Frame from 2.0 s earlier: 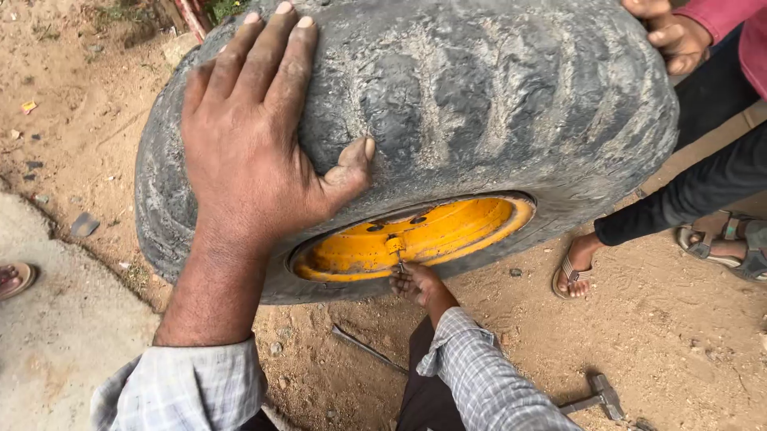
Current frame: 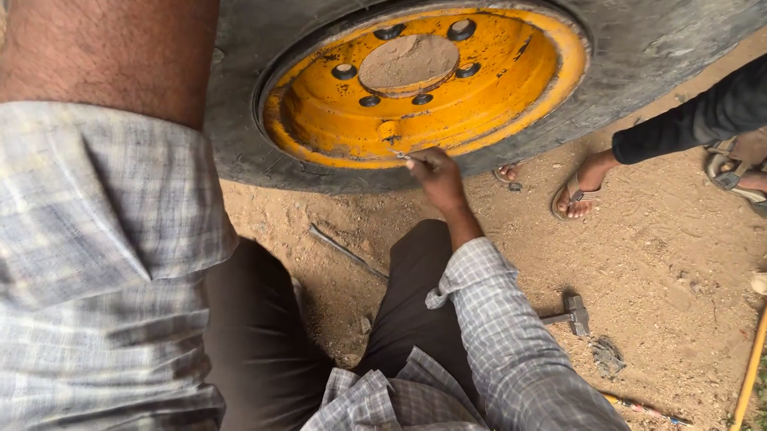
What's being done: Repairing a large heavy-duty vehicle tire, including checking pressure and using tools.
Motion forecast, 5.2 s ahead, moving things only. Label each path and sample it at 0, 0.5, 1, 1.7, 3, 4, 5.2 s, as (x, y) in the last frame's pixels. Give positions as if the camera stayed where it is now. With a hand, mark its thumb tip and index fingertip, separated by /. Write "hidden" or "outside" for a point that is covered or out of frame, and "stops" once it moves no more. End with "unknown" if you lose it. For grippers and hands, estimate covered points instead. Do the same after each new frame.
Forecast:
small metal valve tool: (405, 157) (439, 172) (432, 214) (432, 201) (427, 202) (428, 199) (434, 198)
right hand: (407, 167)/(407, 164) (456, 163)/(450, 168) (431, 189)/(429, 184) (434, 186)/(434, 188) (430, 211)/(443, 198) (432, 207)/(432, 211) (437, 204)/(430, 211)

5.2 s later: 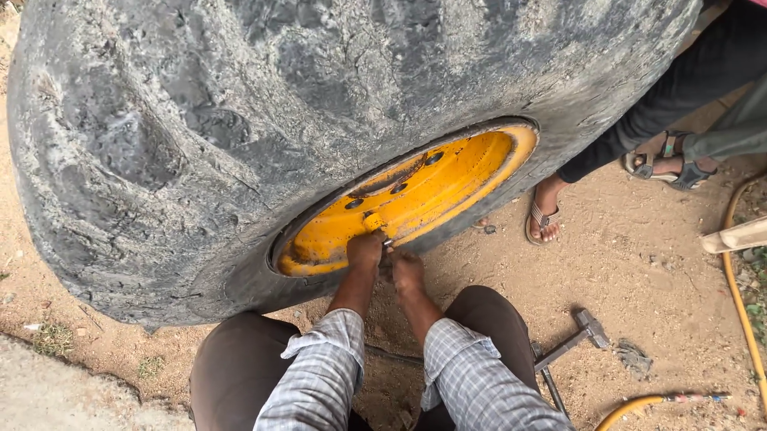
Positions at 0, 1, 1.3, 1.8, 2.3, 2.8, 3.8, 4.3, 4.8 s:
yellow air hose with metal inflator nozzle: (653, 399) (653, 399) (653, 399) (653, 399) (653, 399) (653, 399) (653, 399) outside outside
small metal valve tool: (387, 243) (386, 249) (384, 251) (384, 255) (383, 248) (390, 265) (410, 310) hidden hidden
left hand: (383, 233)/(382, 235) (382, 235)/(384, 239) (379, 237)/(381, 240) (378, 239)/(377, 240) (380, 239)/(379, 239) (388, 241)/(387, 252) (420, 294)/(417, 293) unknown
right hand: (392, 247)/(388, 256) (390, 246)/(383, 257) (388, 250)/(382, 261) (387, 253)/(384, 263) (384, 252)/(382, 261) (388, 250)/(380, 259) outside outside outside

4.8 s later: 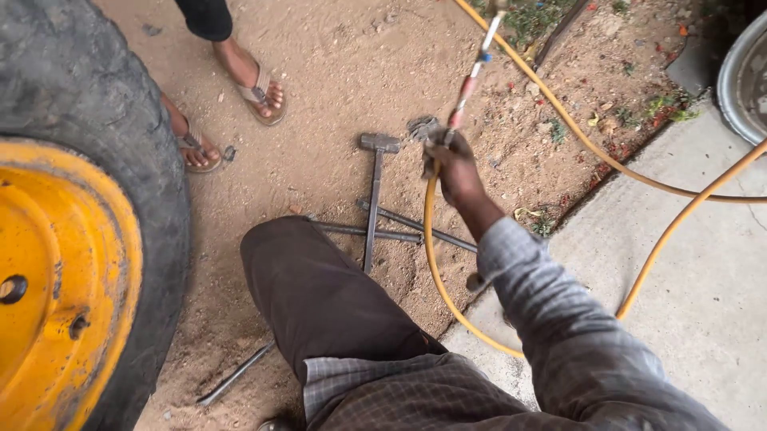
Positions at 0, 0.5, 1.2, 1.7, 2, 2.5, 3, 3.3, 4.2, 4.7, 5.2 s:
yellow air hose with metal inflator nozzle: (436, 168) (313, 218) (237, 308) (232, 304) (229, 303) (232, 304) (239, 312) (241, 308) (232, 306) (248, 292) (235, 306)
right hand: (436, 141)/(430, 147) (265, 229)/(279, 229) (163, 343)/(211, 341) (159, 338)/(206, 336) (158, 339)/(198, 333) (160, 336)/(201, 333) (211, 344)/(221, 339) (207, 338)/(209, 328) (199, 342)/(206, 336) outside outside

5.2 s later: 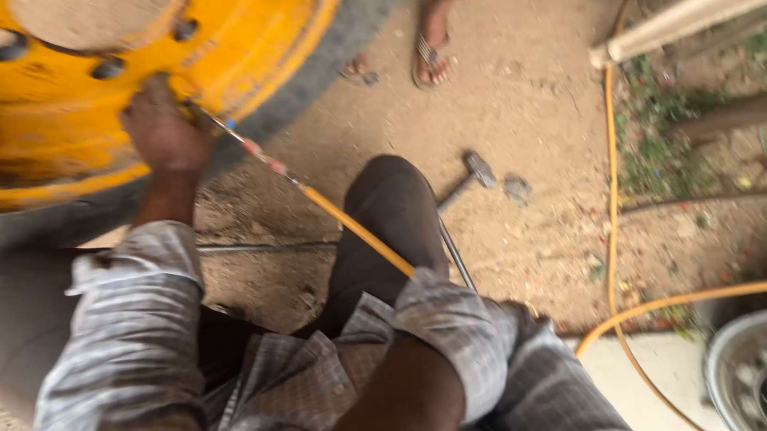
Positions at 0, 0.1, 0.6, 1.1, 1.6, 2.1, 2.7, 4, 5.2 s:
yellow air hose with metal inflator nozzle: (314, 196) (315, 196) (322, 191) (319, 192) (323, 182) (323, 182) (318, 181) (317, 166) (319, 169)
left hand: (199, 114)/(164, 79) (191, 112)/(160, 78) (202, 105)/(167, 69) (204, 120)/(174, 83) (207, 121)/(174, 79) (213, 125)/(171, 78) (211, 125)/(168, 79) (198, 116)/(157, 78) (206, 113)/(165, 77)
right hand: (395, 303)/(363, 294) (395, 315)/(359, 308) (345, 374)/(291, 375) (310, 194)/(309, 182) (316, 187)/(316, 173) (315, 185)/(318, 169) (310, 183)/(313, 172) (316, 174)/(324, 168) (317, 176)/(324, 171)

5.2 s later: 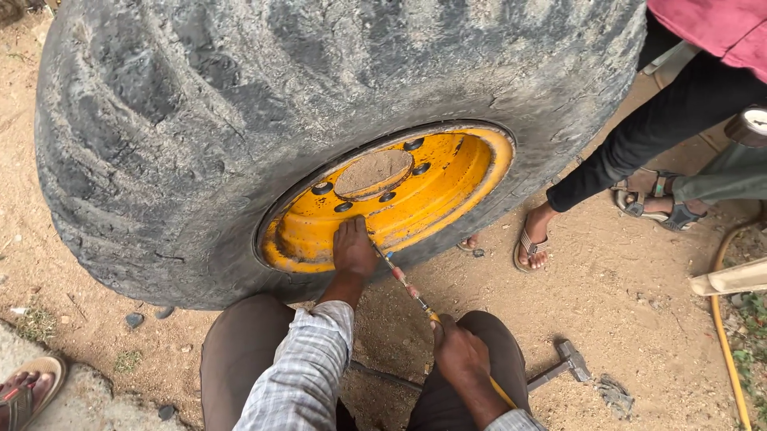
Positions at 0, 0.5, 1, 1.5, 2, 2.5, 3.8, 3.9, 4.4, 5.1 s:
yellow air hose with metal inflator nozzle: (436, 320) (437, 321) (438, 319) (437, 322) (439, 315) (438, 316) (427, 317) (415, 312) (399, 311) (422, 318)
left hand: (371, 247)/(361, 219) (373, 244)/(365, 216) (375, 243)/(367, 215) (372, 246)/(364, 219) (375, 246)/(365, 219) (369, 243)/(361, 217) (350, 237)/(341, 217) (342, 242)/(330, 220) (319, 250)/(307, 226) (352, 243)/(345, 219)
right hand: (436, 325)/(441, 323) (438, 326)/(443, 323) (438, 325)/(443, 322) (436, 328)/(440, 324) (440, 320)/(444, 319) (437, 320)/(443, 316) (426, 321)/(430, 312) (417, 318)/(421, 310) (400, 312)/(406, 304) (420, 325)/(427, 318)

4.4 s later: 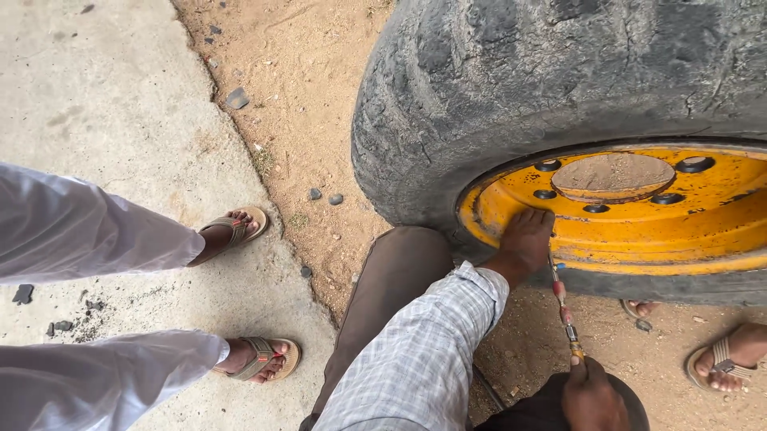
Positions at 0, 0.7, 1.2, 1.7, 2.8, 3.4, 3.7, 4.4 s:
yellow air hose with metal inflator nozzle: (578, 357) (606, 386) (612, 390) (604, 397) (612, 396) (606, 393) (601, 397) (543, 365)
left hand: (542, 244)/(548, 215) (577, 261)/(590, 235) (594, 272)/(608, 240) (598, 270)/(615, 240) (612, 271)/(628, 241) (606, 270)/(621, 240) (598, 271)/(613, 239) (514, 247)/(519, 228)
right hand: (576, 359)/(584, 358) (608, 391)/(616, 391) (613, 400)/(627, 396) (610, 409)/(620, 407) (614, 417)/(628, 413) (609, 413)/(622, 409) (607, 412)/(616, 410) (539, 370)/(547, 365)

